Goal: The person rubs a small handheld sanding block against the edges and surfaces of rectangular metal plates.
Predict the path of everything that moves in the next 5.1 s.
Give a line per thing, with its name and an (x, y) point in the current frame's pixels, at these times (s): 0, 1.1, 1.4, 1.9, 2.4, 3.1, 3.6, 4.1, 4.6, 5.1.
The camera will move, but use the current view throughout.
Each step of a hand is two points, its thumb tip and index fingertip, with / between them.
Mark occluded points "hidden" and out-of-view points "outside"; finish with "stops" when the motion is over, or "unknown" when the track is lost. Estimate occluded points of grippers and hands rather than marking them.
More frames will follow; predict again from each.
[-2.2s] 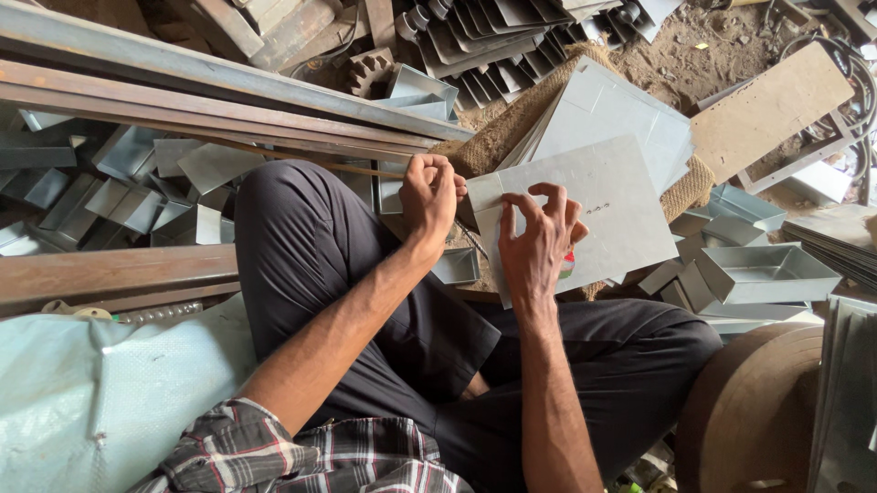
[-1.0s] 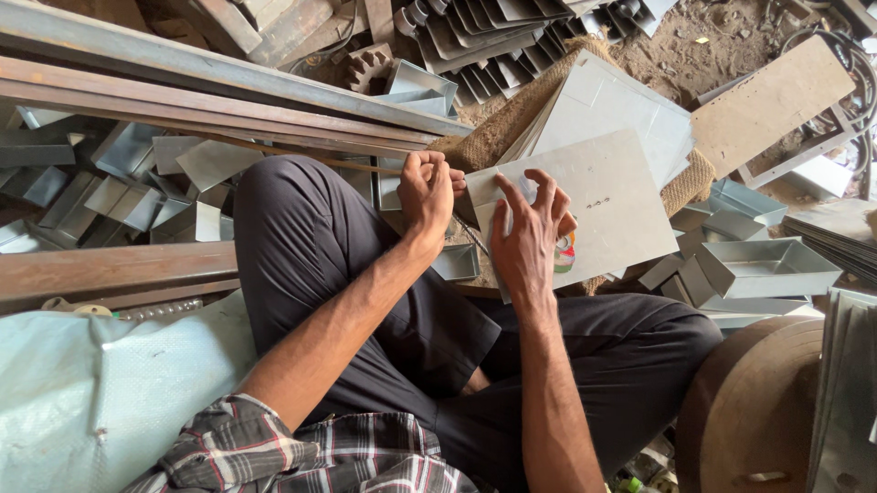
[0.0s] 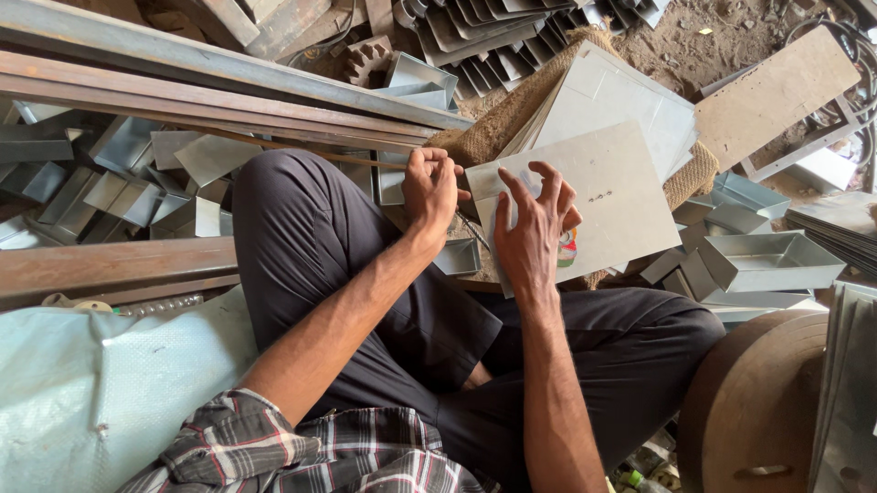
left hand: (447, 156)/(446, 155) (440, 163)/(459, 169) (442, 160)/(463, 169) (444, 165)/(462, 164) (441, 168)/(461, 164) (442, 169)/(461, 165) (489, 179)/(489, 158) stops
right hand: (503, 200)/(501, 174) (505, 199)/(501, 175) (494, 184)/(500, 167) (465, 197)/(509, 160) (466, 192)/(504, 168) (482, 185)/(527, 159) (565, 189)/(589, 169) (563, 193)/(581, 171) stops

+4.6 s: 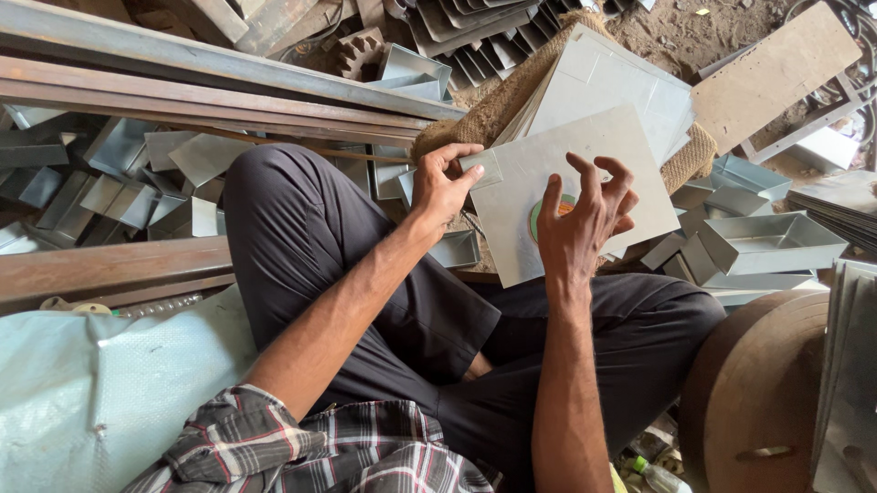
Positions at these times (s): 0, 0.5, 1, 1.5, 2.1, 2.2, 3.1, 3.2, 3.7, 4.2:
left hand: (483, 170)/(483, 149) (483, 170)/(482, 149) (482, 170)/(483, 149) (472, 158)/(474, 150) (475, 162)/(471, 154) (475, 162)/(471, 154) (458, 146)/(458, 154) (456, 146)/(458, 152) (446, 142)/(458, 151) (444, 138)/(459, 156)
right hand: (553, 183)/(569, 161) (554, 183)/(569, 161) (553, 183)/(568, 160) (595, 192)/(608, 173) (591, 191)/(604, 171) (589, 191)/(602, 171) (590, 192)/(602, 172) (590, 192)/(604, 172) (572, 188)/(584, 170) (499, 190)/(499, 180)

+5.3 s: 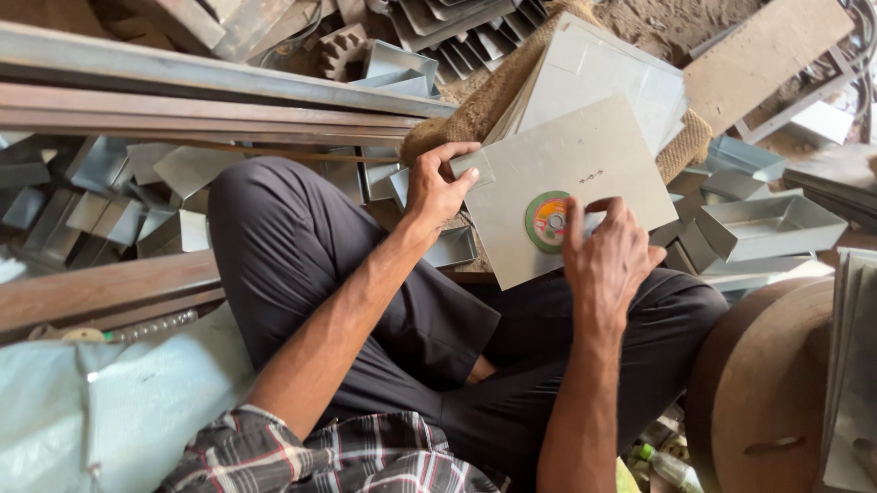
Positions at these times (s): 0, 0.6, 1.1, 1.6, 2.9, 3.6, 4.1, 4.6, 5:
green abrasive disc with colorful label: (554, 222) (557, 204) (529, 148) (503, 134) (502, 152) (493, 139) (492, 142) (498, 153) (492, 142)
right hand: (574, 198)/(594, 212) (554, 203)/(583, 194) (527, 172)/(554, 118) (505, 162)/(528, 107) (498, 173)/(515, 154) (494, 157)/(508, 144) (492, 161)/(507, 149) (498, 172)/(514, 160) (491, 162)/(506, 148)

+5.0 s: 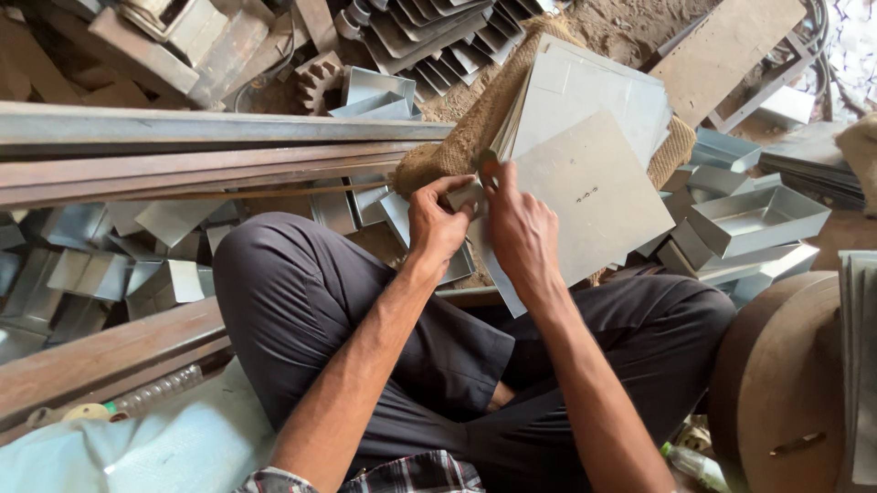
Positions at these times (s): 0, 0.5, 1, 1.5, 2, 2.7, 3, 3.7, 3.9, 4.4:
green abrasive disc with colorful label: (489, 171) (494, 185) (489, 182) (636, 186) (637, 192) (615, 206) (597, 213) (591, 202) (581, 207) (592, 199)
right hand: (490, 189)/(503, 174) (496, 202)/(509, 187) (493, 199)/(505, 187) (648, 201)/(659, 186) (638, 209)/(642, 190) (624, 222)/(628, 201) (599, 241)/(597, 215) (584, 228)/(587, 208) (579, 228)/(586, 206) (589, 217)/(593, 202)

